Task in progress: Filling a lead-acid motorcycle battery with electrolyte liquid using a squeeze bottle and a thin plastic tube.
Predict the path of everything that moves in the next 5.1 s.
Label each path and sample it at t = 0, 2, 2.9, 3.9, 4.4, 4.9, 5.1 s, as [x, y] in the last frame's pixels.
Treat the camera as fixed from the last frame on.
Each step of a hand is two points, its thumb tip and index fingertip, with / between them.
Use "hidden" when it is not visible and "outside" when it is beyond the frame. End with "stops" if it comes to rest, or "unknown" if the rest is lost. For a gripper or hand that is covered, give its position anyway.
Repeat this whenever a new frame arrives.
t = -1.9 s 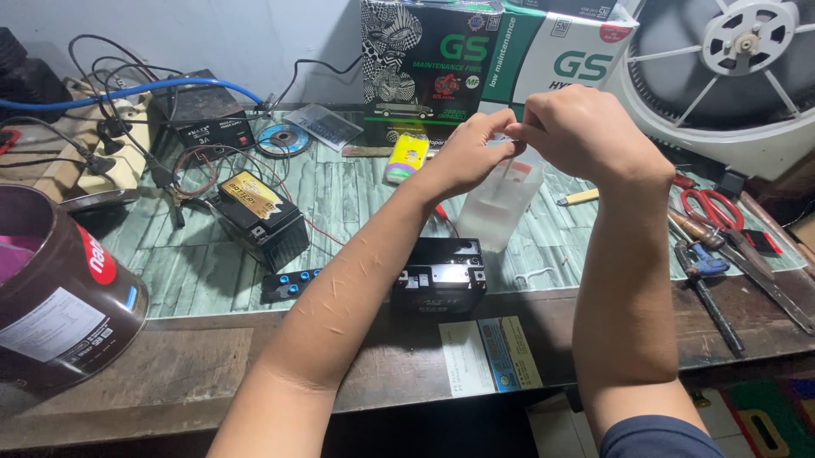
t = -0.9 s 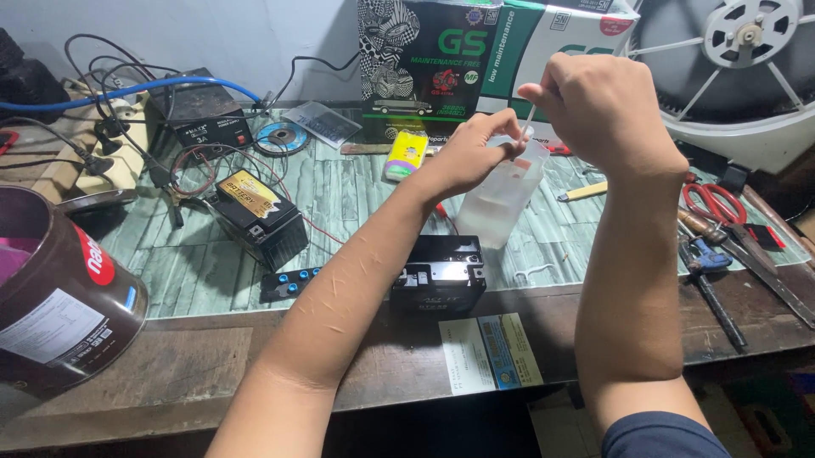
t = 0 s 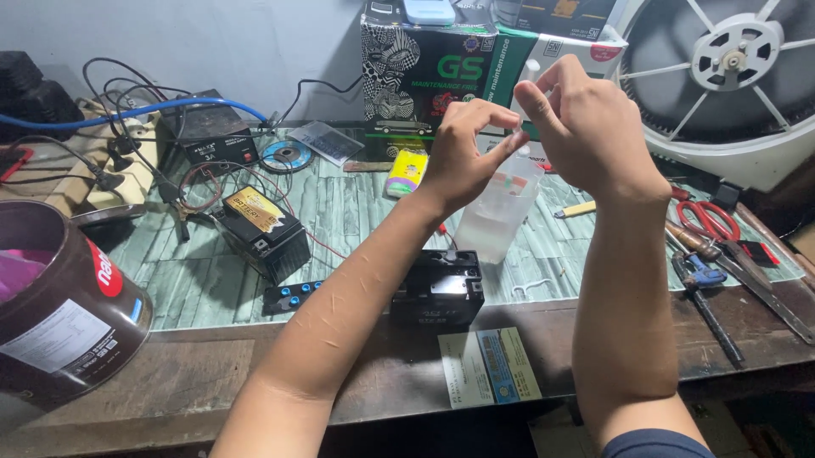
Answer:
thin clear plastic syringe with white plunger: [520, 131] [455, 186] [448, 215] [446, 216] stops
left hand: [525, 140]/[516, 134] [373, 114]/[347, 113] [454, 103]/[433, 140] [475, 154]/[471, 197] [475, 146]/[458, 220] [471, 149]/[472, 217] [471, 151]/[481, 216]
right hand: [519, 87]/[547, 101] [446, 215]/[450, 216] [454, 222]/[458, 212] [452, 199]/[474, 185] [459, 194]/[469, 183] [461, 195]/[452, 193] [466, 190]/[449, 197]

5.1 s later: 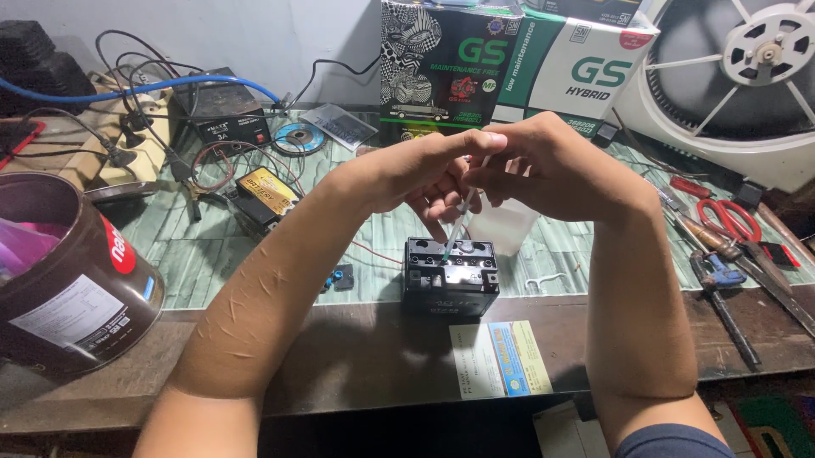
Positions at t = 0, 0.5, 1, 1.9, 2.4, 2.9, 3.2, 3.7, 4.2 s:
thin clear plastic syringe with white plunger: [463, 209] [459, 212] [457, 219] [467, 215] [459, 209] [587, 120] [547, 140] [536, 156] [529, 163]
left hand: [497, 135]/[500, 205] [491, 143]/[480, 211] [489, 158]/[472, 206] [481, 196]/[473, 207] [480, 177]/[466, 199] [451, 84]/[443, 76] [531, 157]/[518, 131] [533, 154]/[537, 149] [540, 160]/[525, 161]
right hand: [487, 177]/[468, 184] [461, 188]/[464, 196] [458, 197]/[461, 199] [481, 221]/[487, 195] [458, 194]/[474, 180] [622, 87]/[642, 96] [567, 122]/[579, 125] [541, 147]/[559, 152] [529, 145]/[558, 151]

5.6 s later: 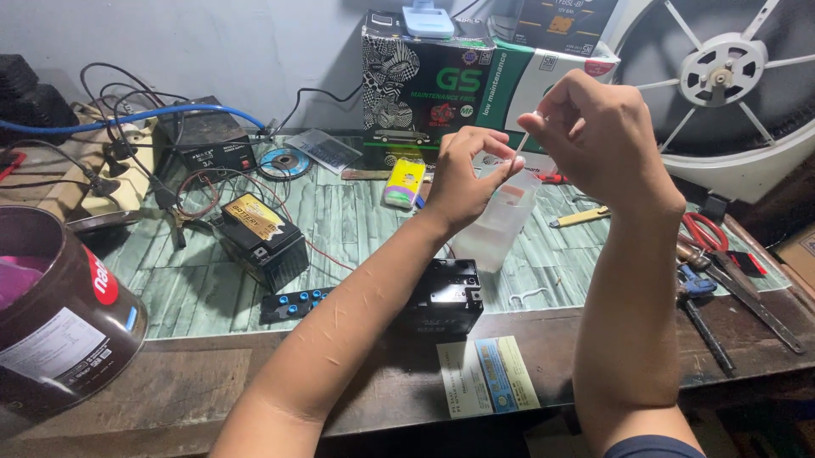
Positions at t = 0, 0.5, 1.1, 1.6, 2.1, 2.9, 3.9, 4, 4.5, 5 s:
thin clear plastic syringe with white plunger: [516, 155] [509, 138] [500, 140] [480, 215] [471, 221] [435, 225] [436, 233] stops
left hand: [521, 162]/[510, 160] [515, 148]/[504, 149] [510, 147]/[485, 125] [448, 179]/[427, 142] [401, 137]/[390, 119] [469, 141]/[458, 216] [467, 156]/[470, 196] [467, 161]/[471, 198] [472, 193]/[475, 195] [465, 186]/[455, 198]
right hand: [521, 121]/[554, 120] [546, 98]/[577, 114] [495, 178]/[514, 180] [449, 233]/[448, 238] [450, 238]/[446, 251] [423, 257]/[432, 257] [421, 258]/[437, 269] [418, 259]/[434, 270] [421, 255]/[438, 270] [426, 254]/[436, 262]

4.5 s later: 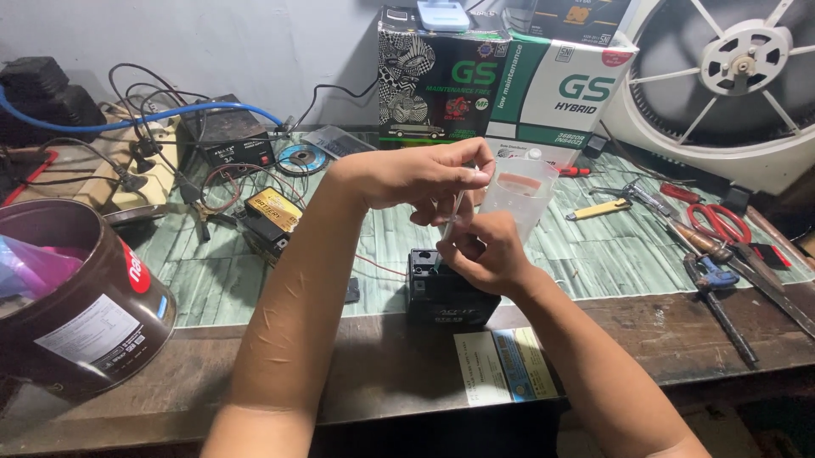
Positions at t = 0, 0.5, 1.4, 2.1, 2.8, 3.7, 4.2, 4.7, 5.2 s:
thin clear plastic syringe with white plunger: [452, 218] [454, 219] [456, 225] [665, 150] hidden hidden hidden hidden hidden
left hand: [490, 176]/[492, 179] [483, 170]/[472, 183] [475, 201]/[472, 212] [512, 120]/[496, 132] [568, 149]/[558, 157] [558, 147]/[549, 150] [534, 159]/[525, 154] [516, 172]/[518, 155] [528, 169]/[520, 167]
right hand: [439, 240]/[456, 254] [443, 239]/[453, 247] [448, 238]/[465, 252] [643, 155]/[636, 154] [572, 153]/[555, 175] [551, 150]/[544, 172] [528, 170]/[524, 178] [516, 169]/[513, 176] [518, 177]/[515, 177]

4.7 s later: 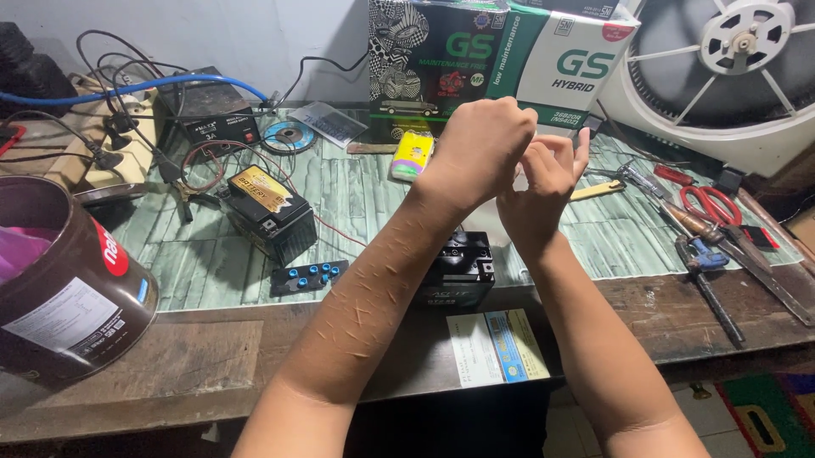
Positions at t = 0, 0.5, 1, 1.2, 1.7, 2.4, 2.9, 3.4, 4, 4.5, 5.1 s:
thin clear plastic syringe with white plunger: hidden hidden hidden hidden hidden hidden hidden [618, 166] [513, 180] [509, 181] [470, 198]
left hand: [511, 153]/[513, 135] [523, 150]/[515, 147] [519, 135]/[517, 139] [524, 132]/[520, 133] [507, 131]/[519, 106] [505, 117]/[521, 86] [520, 123]/[520, 118] [446, 85]/[434, 71] [421, 69]/[403, 61] [426, 78]/[412, 69] [456, 125]/[456, 147]
right hand: [510, 150]/[507, 157] [512, 158]/[509, 158] [495, 156]/[509, 159] [491, 154]/[509, 156] [501, 156]/[513, 168] [509, 159]/[512, 175] [510, 157]/[512, 169] [624, 171]/[603, 162] [512, 184]/[501, 178] [500, 188]/[491, 183] [456, 209]/[457, 200]

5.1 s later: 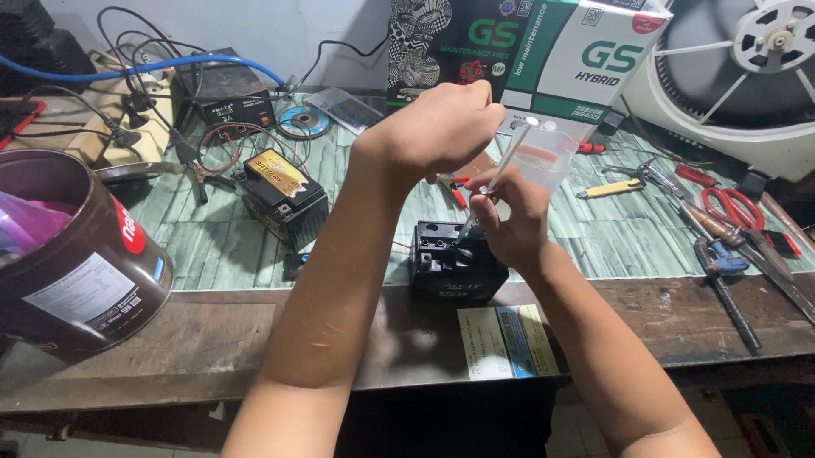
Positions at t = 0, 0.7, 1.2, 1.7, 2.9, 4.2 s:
left hand: [481, 112]/[478, 135] [540, 102]/[526, 149] [530, 93]/[522, 150] [531, 105]/[527, 150] [510, 124]/[522, 143] [491, 170]/[518, 158]
right hand: [475, 198]/[476, 190] [454, 200]/[462, 215] [459, 203]/[465, 226] stops

